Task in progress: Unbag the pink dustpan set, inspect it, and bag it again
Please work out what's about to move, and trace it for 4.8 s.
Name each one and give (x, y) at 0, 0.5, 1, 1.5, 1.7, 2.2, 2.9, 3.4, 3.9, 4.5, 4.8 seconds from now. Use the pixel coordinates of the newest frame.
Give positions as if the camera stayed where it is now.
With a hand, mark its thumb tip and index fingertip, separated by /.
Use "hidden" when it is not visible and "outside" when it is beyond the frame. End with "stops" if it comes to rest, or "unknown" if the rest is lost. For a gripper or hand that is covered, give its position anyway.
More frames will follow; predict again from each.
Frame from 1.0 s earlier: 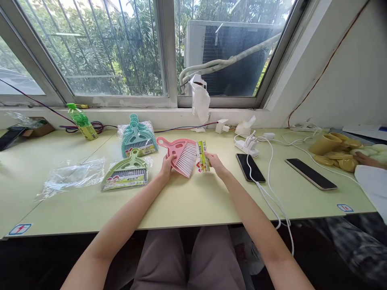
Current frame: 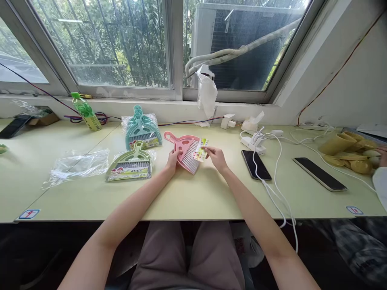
pink dustpan and brush set: (187, 151) (189, 150) (190, 148) (191, 149) (192, 150) (194, 151) (196, 150) (198, 150) (202, 149) (205, 150) (197, 154)
printed paper label card: (201, 150) (196, 152) (198, 151) (198, 152) (199, 154) (201, 155) (203, 153) (204, 153) (208, 152) (211, 152) (203, 155)
clear plastic bag: (79, 166) (79, 166) (79, 166) (79, 166) (79, 166) (79, 166) (79, 166) (74, 169) (130, 123) (158, 141) (153, 143)
left hand: (182, 151)/(181, 149) (188, 151)/(186, 146) (193, 155)/(189, 143) (193, 158)/(189, 146) (193, 159)/(190, 146) (194, 160)/(192, 146) (191, 153)/(190, 148) (115, 157)/(108, 156) (143, 132)/(149, 132) (165, 148)/(165, 144) (162, 152)/(163, 150)
right hand: (205, 149)/(201, 149) (202, 150)/(206, 141) (200, 152)/(206, 141) (203, 149)/(204, 151) (211, 146)/(211, 147) (204, 150)/(201, 149) (202, 154)/(203, 153) (205, 154)/(205, 151) (209, 153)/(209, 150) (210, 153)/(211, 150) (205, 156)/(204, 154)

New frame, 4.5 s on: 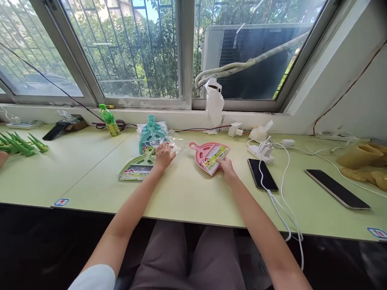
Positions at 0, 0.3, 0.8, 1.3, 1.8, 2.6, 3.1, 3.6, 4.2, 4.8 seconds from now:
pink dustpan and brush set: (210, 156) (202, 160) (203, 160) (201, 161) (204, 158) (200, 156) (204, 150) (195, 160) (200, 155) (201, 151)
printed paper label card: (216, 159) (208, 161) (209, 162) (207, 162) (210, 159) (207, 158) (211, 154) (202, 162) (208, 158) (208, 155)
clear plastic bag: (166, 147) (163, 148) (162, 150) (163, 152) (169, 143) (178, 142) (182, 144) (180, 156) (180, 147) (192, 140)
left hand: (173, 152)/(173, 149) (170, 156)/(171, 155) (171, 157)/(172, 156) (170, 159)/(175, 157) (171, 150)/(173, 149) (178, 151)/(180, 149) (164, 141)/(157, 137) (175, 145)/(170, 139) (152, 141)/(149, 137) (191, 155)/(191, 147)
right hand: (215, 159)/(216, 157) (210, 162)/(209, 160) (210, 163)/(210, 161) (208, 163)/(208, 161) (211, 160)/(210, 158) (207, 159)/(208, 156) (210, 154)/(212, 153) (203, 160)/(204, 158) (207, 157)/(208, 156) (208, 155)/(211, 154)

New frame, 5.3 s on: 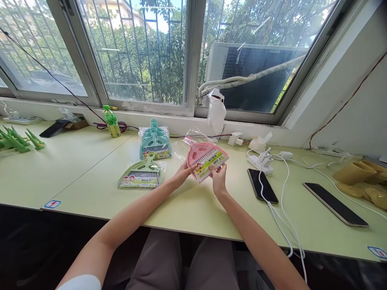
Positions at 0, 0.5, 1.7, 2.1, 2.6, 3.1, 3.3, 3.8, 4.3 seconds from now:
left hand: (198, 166)/(199, 159) (200, 173)/(200, 165) (195, 170)/(193, 160) (195, 172)/(197, 158) (195, 166)/(198, 163) (200, 171)/(204, 169) (203, 176)/(209, 173) (198, 166)/(197, 156) (198, 166)/(195, 154)
right hand: (210, 164)/(216, 162) (209, 165)/(217, 159) (205, 165)/(204, 164) (204, 166)/(205, 165) (205, 166)/(206, 164) (208, 165)/(209, 163) (211, 163)/(213, 160) (210, 163)/(209, 163) (215, 159)/(212, 160)

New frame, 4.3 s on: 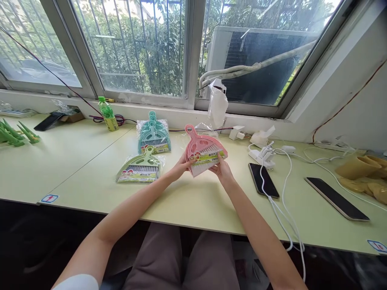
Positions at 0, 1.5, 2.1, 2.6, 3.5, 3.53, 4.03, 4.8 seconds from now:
left hand: (198, 160)/(195, 147) (205, 165)/(205, 156) (198, 157)/(197, 150) (202, 162)/(203, 153) (201, 162)/(200, 155) stops
right hand: (216, 153)/(212, 154) (213, 157)/(217, 153) (209, 158)/(214, 154) (211, 158)/(217, 153) (209, 159)/(213, 155) stops

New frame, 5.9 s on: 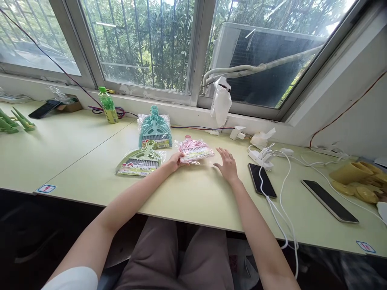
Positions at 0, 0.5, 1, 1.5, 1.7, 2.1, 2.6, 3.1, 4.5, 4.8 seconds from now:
pink dustpan and brush set: (194, 151) (197, 152) (197, 153) (200, 151) (201, 151) (204, 151) (202, 149) (206, 147) (200, 146) (204, 148)
clear plastic bag: (195, 151) (197, 153) (197, 153) (200, 152) (201, 151) (204, 151) (201, 149) (205, 147) (200, 147) (202, 149)
left hand: (185, 156)/(188, 153) (185, 155)/(190, 154) (188, 158)/(192, 154) (191, 162)/(193, 152) (192, 162)/(192, 150) (194, 153)/(197, 152) (192, 152)/(188, 145) (194, 154)/(192, 152) (188, 149)/(181, 138) (189, 150)/(190, 145)
right hand: (217, 161)/(216, 149) (216, 161)/(208, 155) (215, 157)/(210, 155) (216, 156)/(215, 152) (216, 156)/(219, 147) (217, 158)/(216, 155) (214, 157)/(213, 154) (216, 155)/(216, 154) (211, 157)/(211, 156) (207, 160)/(211, 156)

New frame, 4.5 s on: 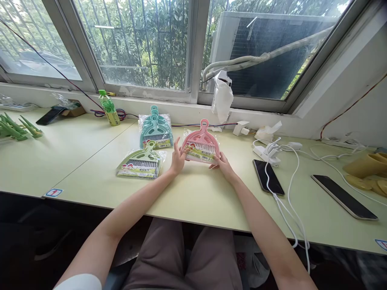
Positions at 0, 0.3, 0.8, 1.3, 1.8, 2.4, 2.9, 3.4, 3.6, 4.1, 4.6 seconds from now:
pink dustpan and brush set: (201, 144) (205, 146) (203, 147) (202, 148) (202, 149) (213, 149) (222, 146) (230, 144) (227, 143) (230, 143) (231, 142)
printed paper label card: (200, 152) (201, 154) (202, 155) (201, 157) (202, 156) (212, 154) (221, 151) (230, 148) (226, 146) (229, 146) (231, 145)
clear plastic bag: (201, 145) (204, 147) (203, 148) (202, 149) (202, 149) (213, 150) (222, 147) (230, 145) (227, 144) (230, 144) (231, 142)
left hand: (189, 148)/(181, 137) (190, 149)/(190, 144) (194, 152)/(193, 148) (196, 155)/(194, 148) (192, 154)/(192, 150) (175, 143)/(171, 139) (178, 146)/(177, 145) (177, 146)/(178, 145) (180, 147)/(180, 146) (192, 156)/(193, 156) (224, 155)/(229, 153)
right hand: (212, 155)/(213, 154) (209, 159)/(213, 154) (212, 157)/(214, 153) (211, 157)/(212, 154) (216, 157)/(213, 154) (225, 156)/(224, 154) unknown

